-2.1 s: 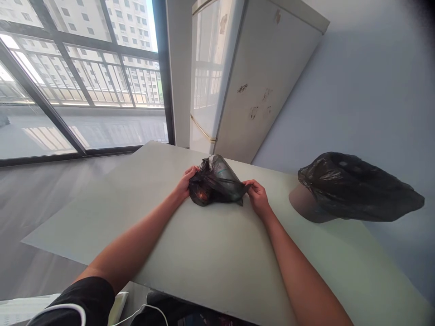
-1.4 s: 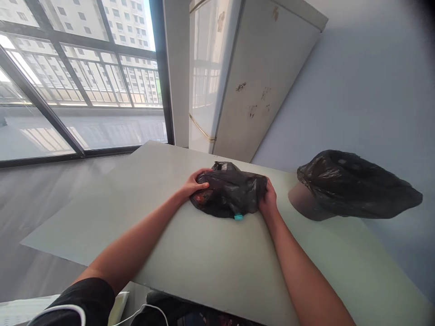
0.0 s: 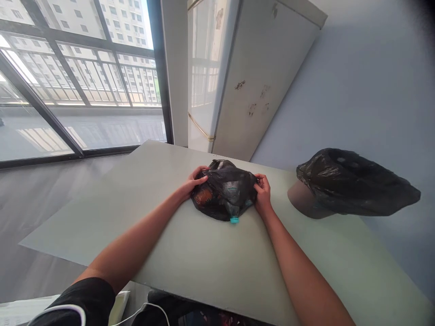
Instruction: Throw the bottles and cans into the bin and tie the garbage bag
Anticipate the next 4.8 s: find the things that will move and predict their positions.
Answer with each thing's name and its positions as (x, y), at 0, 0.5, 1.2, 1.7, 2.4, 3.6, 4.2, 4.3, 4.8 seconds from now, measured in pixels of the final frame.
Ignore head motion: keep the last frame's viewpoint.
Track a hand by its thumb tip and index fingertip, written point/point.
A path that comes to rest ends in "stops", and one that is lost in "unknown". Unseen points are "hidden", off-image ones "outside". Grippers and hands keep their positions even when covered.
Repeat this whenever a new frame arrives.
black plastic bag: (224, 190) (222, 191) (217, 185) (217, 184) (215, 185) (226, 184) (224, 187) (225, 187) (219, 182)
clear bottle with teal cap: (232, 199) (232, 199) (232, 199) (232, 199) (228, 204) (166, 151) (153, 158) (154, 157) (151, 155)
left hand: (208, 178)/(209, 171) (201, 168)/(202, 174) (200, 172)/(202, 161) (205, 181)/(206, 165) (206, 182)/(210, 168) (205, 181)/(209, 177) (201, 182)/(207, 177) (201, 181)/(206, 176) (201, 181)/(208, 172)
right hand: (252, 184)/(255, 179) (250, 183)/(253, 191) (245, 184)/(246, 176) (245, 188)/(243, 186) (233, 196)/(225, 189) (158, 160)/(168, 156) (151, 177)/(159, 167) (151, 178)/(160, 166) (208, 185)/(206, 189)

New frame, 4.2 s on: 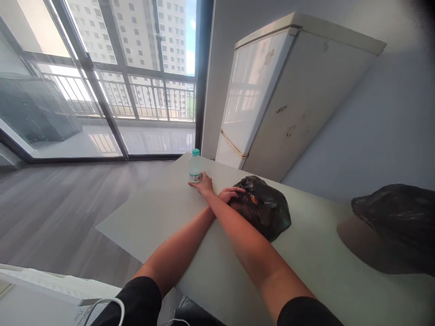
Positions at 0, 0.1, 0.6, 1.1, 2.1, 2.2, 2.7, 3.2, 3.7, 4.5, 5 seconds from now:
black plastic bag: (264, 207) (264, 208) (257, 200) (257, 206) (265, 207) (267, 209) (261, 213) (258, 215) (257, 216) (266, 218) (266, 218)
clear bottle with teal cap: hidden hidden hidden hidden (294, 201) (303, 208) (298, 215) (287, 207) (286, 206) (371, 239) (191, 191)
left hand: (238, 198)/(244, 194) (238, 197)/(243, 193) (239, 197)/(245, 188) (238, 196)/(246, 181) (240, 196)/(249, 184) (240, 196)/(248, 184) (240, 196)/(249, 185) (241, 196)/(249, 185) (241, 196)/(250, 186) (242, 197)/(251, 188) (245, 196)/(247, 191)
right hand: (190, 185)/(198, 178) (190, 186)/(198, 176) (254, 204)/(250, 207) (280, 208)/(277, 205) (309, 205)/(312, 205) (319, 207)/(322, 205) (300, 210)/(302, 206) (273, 210)/(284, 205) (270, 213)/(275, 206) (315, 212)/(338, 214) (180, 208)/(192, 189)

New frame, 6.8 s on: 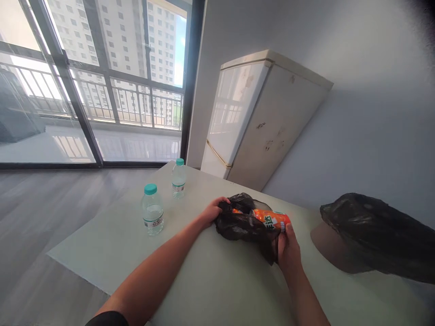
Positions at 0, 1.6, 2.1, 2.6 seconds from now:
black plastic bag: (247, 227) (262, 237) (250, 246) (251, 247)
orange soda can: (271, 220) (209, 196) stops
orange soda can: (237, 213) (237, 213) (237, 213) (249, 224)
left hand: (222, 215)/(229, 203) (236, 199)/(237, 196) (234, 221)/(241, 214) (234, 219)/(241, 214)
right hand: (288, 221)/(275, 212) (207, 207)/(215, 194) (267, 232)/(264, 233) (256, 230)/(253, 229)

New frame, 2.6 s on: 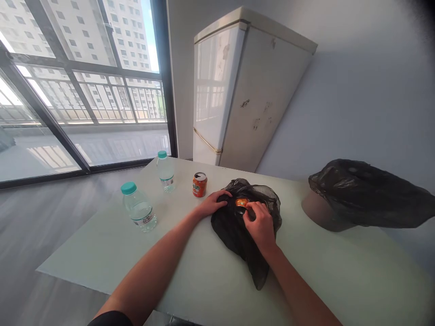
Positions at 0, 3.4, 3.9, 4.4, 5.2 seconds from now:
black plastic bag: (245, 226) hidden (264, 235) (264, 232) (269, 240)
orange soda can: (242, 206) (190, 224) stops
right hand: (248, 210)/(245, 209) (238, 233)/(262, 255) unknown

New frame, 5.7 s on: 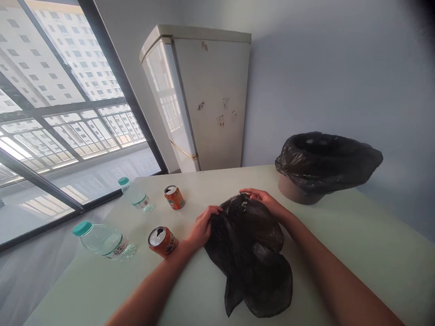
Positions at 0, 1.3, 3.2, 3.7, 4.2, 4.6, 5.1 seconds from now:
black plastic bag: (250, 252) (280, 115) (248, 266) (287, 230) (257, 219) (250, 219) (228, 226)
left hand: (209, 221)/(219, 217) (208, 212)/(208, 204) (216, 218)/(222, 218) (224, 235)/(227, 237) (212, 216)/(213, 218) (222, 219)/(225, 213) (221, 218)/(224, 223)
right hand: (248, 196)/(240, 192) (280, 96)/(260, 111) unknown

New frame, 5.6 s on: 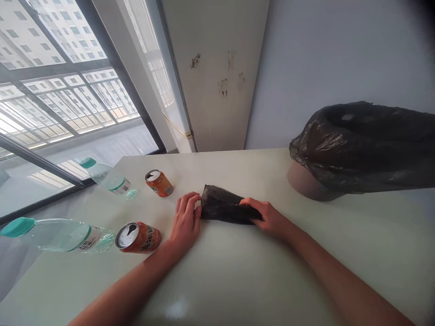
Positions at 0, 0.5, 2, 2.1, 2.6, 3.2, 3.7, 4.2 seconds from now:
black plastic bag: (226, 206) (228, 220) (232, 212) (235, 216) (229, 229) (219, 226) (222, 222) (223, 230)
left hand: (201, 210)/(204, 204) (215, 229)/(218, 204) (218, 232)/(217, 219) (224, 240)/(224, 220) (226, 234)/(232, 239) (217, 235)/(227, 217) (218, 217)/(219, 218) (220, 218)/(219, 232)
right hand: (253, 217)/(239, 208) (244, 237)/(228, 216) unknown

